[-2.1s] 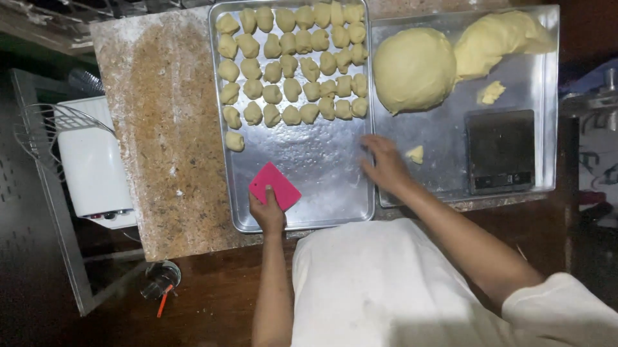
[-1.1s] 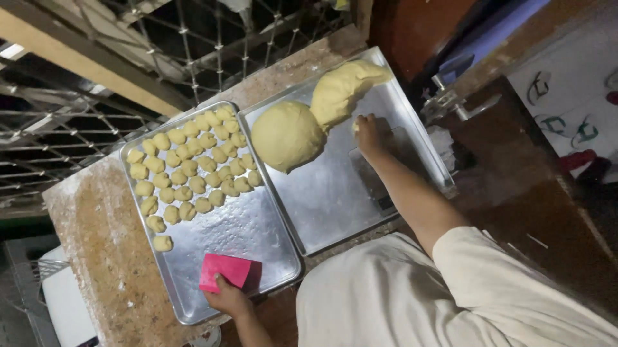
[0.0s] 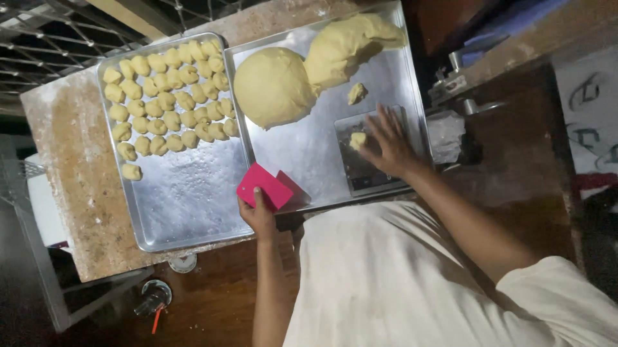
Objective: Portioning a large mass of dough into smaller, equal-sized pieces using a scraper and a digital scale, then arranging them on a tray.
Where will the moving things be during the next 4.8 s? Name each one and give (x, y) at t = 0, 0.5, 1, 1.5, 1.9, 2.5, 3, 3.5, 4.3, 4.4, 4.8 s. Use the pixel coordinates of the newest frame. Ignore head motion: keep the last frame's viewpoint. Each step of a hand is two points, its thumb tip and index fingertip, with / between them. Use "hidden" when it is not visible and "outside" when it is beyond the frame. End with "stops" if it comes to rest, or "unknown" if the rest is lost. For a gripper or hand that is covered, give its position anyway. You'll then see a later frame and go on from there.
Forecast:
pink dough scraper: (265, 188) (289, 153) (349, 83) (368, 58) (315, 95) (287, 179) (312, 157) (347, 93) (333, 107) (323, 122) (310, 155)
left hand: (262, 186)/(249, 183) (286, 152)/(280, 147) (349, 92)/(343, 78) (363, 74)/(363, 56) (312, 94)/(308, 89) (285, 177)/(278, 172) (308, 156)/(307, 152) (339, 103)/(344, 95) (323, 117)/(326, 110) (313, 130)/(317, 123) (300, 166)/(303, 157)
right hand: (360, 148)/(366, 116) (374, 105)/(368, 91) (366, 91)/(362, 89) (371, 96)/(374, 91) (357, 138)/(360, 136) (381, 114)/(380, 120) (387, 133)/(386, 129) (362, 104)/(362, 100) (364, 134)/(367, 135) (363, 138)/(368, 133) (380, 129)/(381, 135)

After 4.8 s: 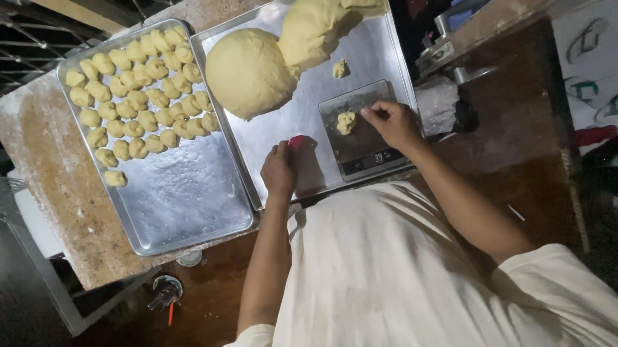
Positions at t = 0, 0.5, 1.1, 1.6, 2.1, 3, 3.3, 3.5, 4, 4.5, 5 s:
pink dough scraper: (295, 145) (296, 148) (294, 147) (290, 150) (272, 157) (154, 212) (156, 208) (160, 203) (163, 163) (251, 96) (341, 27)
small dough piece: (347, 122) (347, 124) (343, 117) (351, 115) (352, 104) (136, 172) stops
left hand: (287, 157)/(289, 147) (285, 156)/(289, 148) (285, 155)/(285, 145) (287, 146)/(283, 144) (266, 165)/(264, 160) (147, 215)/(151, 221) (149, 210)/(152, 218) (149, 210)/(153, 216) (146, 166)/(149, 159) (310, 40)/(320, 31) (339, 34)/(339, 25)
right hand: (366, 111)/(368, 118) (361, 121)/(353, 118) (346, 119)/(344, 110) (351, 108)/(350, 99) (350, 117)/(343, 107) (105, 195)/(103, 182) (109, 210)/(96, 184) (124, 192)/(111, 172) (302, 95)/(304, 84) (323, 71)/(335, 58) (329, 62)/(348, 32)

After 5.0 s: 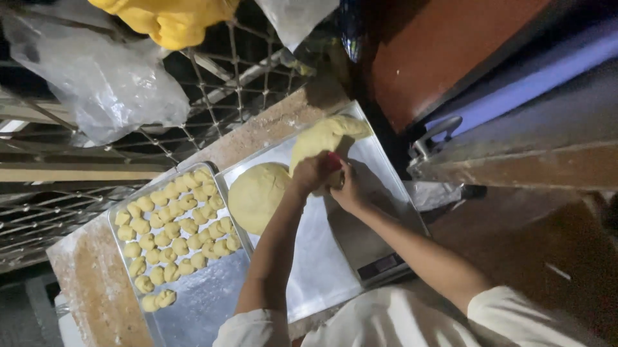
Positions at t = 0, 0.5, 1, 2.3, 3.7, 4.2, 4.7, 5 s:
pink dough scraper: (332, 162) (287, 177) hidden hidden (284, 290) (318, 285) (299, 278) (288, 274)
cut chunk of dough: hidden (306, 190) (317, 202) (286, 270) hidden (296, 258) stops
left hand: (332, 168)/(331, 160) (287, 187)/(283, 175) (308, 200)/(298, 186) (301, 271)/(300, 260) (280, 287)/(280, 285) (321, 285)/(316, 282) (367, 251)/(368, 243) (286, 274)/(285, 267)
right hand: (326, 191)/(339, 163) (325, 195)/(325, 192) (317, 212)/(318, 204) (318, 277)/(312, 263) (308, 262)/(303, 253) (361, 250)/(364, 246) (382, 252)/(384, 248) (328, 272)/(327, 269)

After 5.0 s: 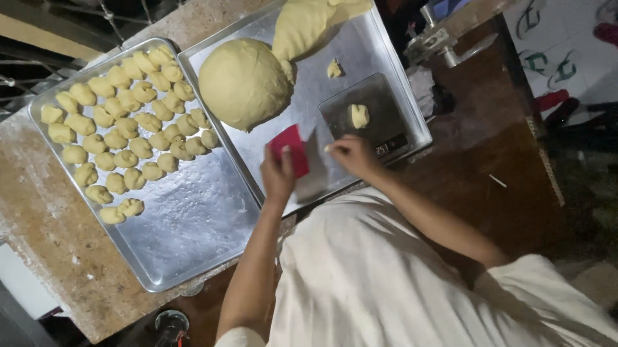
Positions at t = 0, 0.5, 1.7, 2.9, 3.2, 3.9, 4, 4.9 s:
pink dough scraper: (289, 152) (260, 193) (258, 195) (137, 232) (136, 234) (152, 247) (163, 250) (278, 140)
small dough piece: (359, 116) (359, 116) (358, 138) (151, 197) (139, 201) (147, 198) stops
left hand: (286, 152)/(284, 146) (252, 193)/(245, 192) (248, 194)/(247, 184) (124, 235)/(128, 237) (125, 234)/(127, 238) (145, 252)/(141, 256) (158, 247)/(154, 251) (279, 152)/(277, 147)
right hand: (329, 151)/(327, 151) (314, 137)/(306, 131) (355, 150)/(351, 132) (138, 208)/(147, 197) (125, 214)/(136, 205) (267, 139)/(265, 130) (298, 134)/(295, 122) (310, 164)/(312, 138)

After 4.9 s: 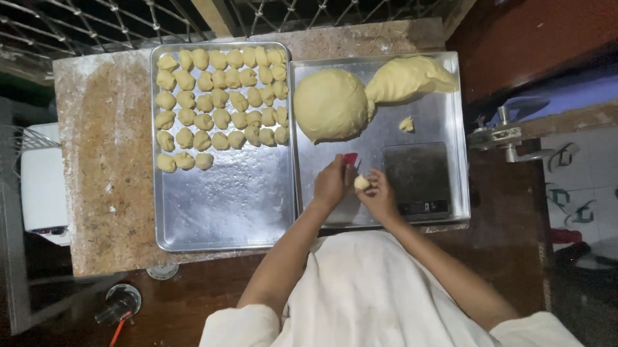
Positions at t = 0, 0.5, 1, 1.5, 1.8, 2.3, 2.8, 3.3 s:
pink dough scraper: (350, 160) (322, 197) (381, 195) (357, 196) (364, 194) (423, 122) (427, 120) (429, 127)
small dough piece: (362, 182) (417, 175) stops
left hand: (346, 169)/(344, 165) (321, 191)/(318, 193) (383, 191)/(379, 186) (356, 193)/(352, 191) (362, 192)/(358, 190) (416, 130)/(415, 122) (418, 126)/(420, 121) (419, 132)/(419, 127)
right hand: (361, 193)/(372, 172) (437, 169)/(449, 162) (440, 183)/(438, 172) (381, 175)/(373, 167) (375, 163)/(369, 158) (426, 134)/(424, 131) (429, 137)/(428, 139) (427, 141)/(425, 141)

